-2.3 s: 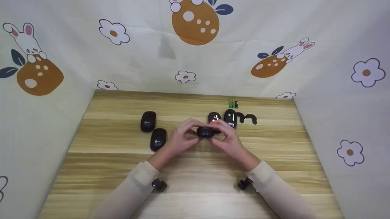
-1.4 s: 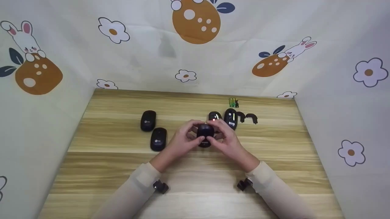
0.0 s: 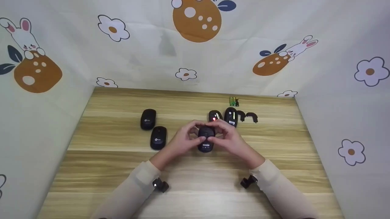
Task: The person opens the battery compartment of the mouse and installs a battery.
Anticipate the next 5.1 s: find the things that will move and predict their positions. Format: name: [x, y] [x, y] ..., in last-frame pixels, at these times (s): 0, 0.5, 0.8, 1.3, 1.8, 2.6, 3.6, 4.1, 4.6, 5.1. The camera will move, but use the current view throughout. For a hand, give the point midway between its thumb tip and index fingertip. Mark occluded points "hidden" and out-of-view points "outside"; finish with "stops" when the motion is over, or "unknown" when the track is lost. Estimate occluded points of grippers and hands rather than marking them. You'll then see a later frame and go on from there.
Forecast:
black battery cover: [207, 131] [206, 130] [208, 127] [213, 123] [218, 119] [236, 115] [263, 112] [266, 114] stops
right hand: [205, 134] [204, 133] [206, 131] [210, 126] [216, 122] [235, 118] [262, 113] [265, 114] stops

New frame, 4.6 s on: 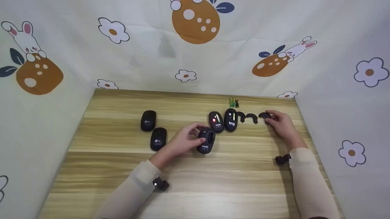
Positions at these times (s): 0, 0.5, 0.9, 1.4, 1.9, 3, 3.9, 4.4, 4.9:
right hand: [264, 117] [264, 117] [263, 117] [263, 118] [262, 113] [240, 103] [234, 103] stops

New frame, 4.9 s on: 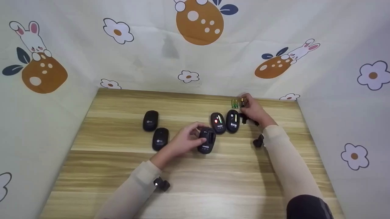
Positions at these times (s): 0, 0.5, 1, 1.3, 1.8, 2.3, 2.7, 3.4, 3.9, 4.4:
black and gold battery: [243, 103] [246, 102] [245, 103] [243, 104] [238, 107] [231, 112] [225, 117] [216, 128] [213, 134] [212, 135]
right hand: [238, 105] [242, 104] [244, 103] [242, 104] [237, 107] [230, 112] [225, 117] [216, 126] [212, 131] [209, 135]

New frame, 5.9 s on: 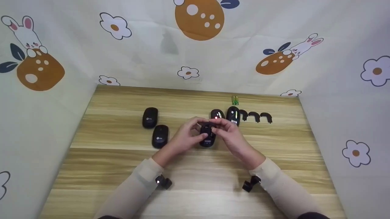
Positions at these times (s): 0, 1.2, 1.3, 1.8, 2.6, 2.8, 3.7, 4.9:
black wireless mouse: [208, 134] [208, 136] [208, 134] [206, 132] [204, 128] [204, 127] [202, 122] [202, 122]
black and gold battery: [213, 130] [213, 131] [212, 129] [210, 127] [208, 123] [207, 122] [205, 118] [205, 118]
left hand: [206, 130] [206, 130] [206, 129] [203, 126] [200, 129] [199, 129] [199, 124] [199, 124]
right hand: [209, 128] [208, 127] [208, 128] [206, 134] [204, 130] [203, 129] [202, 124] [201, 125]

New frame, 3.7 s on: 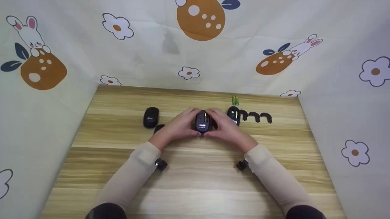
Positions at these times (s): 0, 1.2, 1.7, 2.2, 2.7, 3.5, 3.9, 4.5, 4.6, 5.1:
black wireless mouse: [160, 130] [160, 130] [160, 130] [160, 130] [160, 130] [164, 135] [164, 134] [166, 136] [166, 136] [172, 138]
left hand: [199, 124] [200, 124] [199, 123] [194, 122] [179, 121] [161, 131] [159, 136] [159, 139] [159, 138] [165, 140]
right hand: [202, 124] [202, 124] [202, 124] [200, 124] [188, 132] [169, 136] [164, 136] [160, 139] [160, 139] [166, 141]

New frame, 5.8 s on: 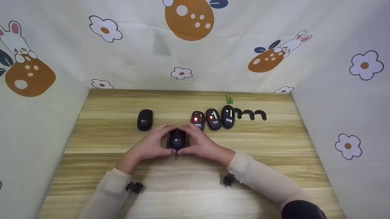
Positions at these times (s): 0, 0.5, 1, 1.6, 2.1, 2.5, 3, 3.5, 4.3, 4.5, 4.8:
black wireless mouse: [177, 140] [189, 138] [197, 135] [200, 130] [201, 129] [202, 129] [203, 130] [203, 133] stops
left hand: [173, 141] [184, 139] [193, 136] [197, 132] [198, 133] [200, 132] stops
right hand: [175, 142] [186, 140] [195, 137] [199, 133] [201, 132] stops

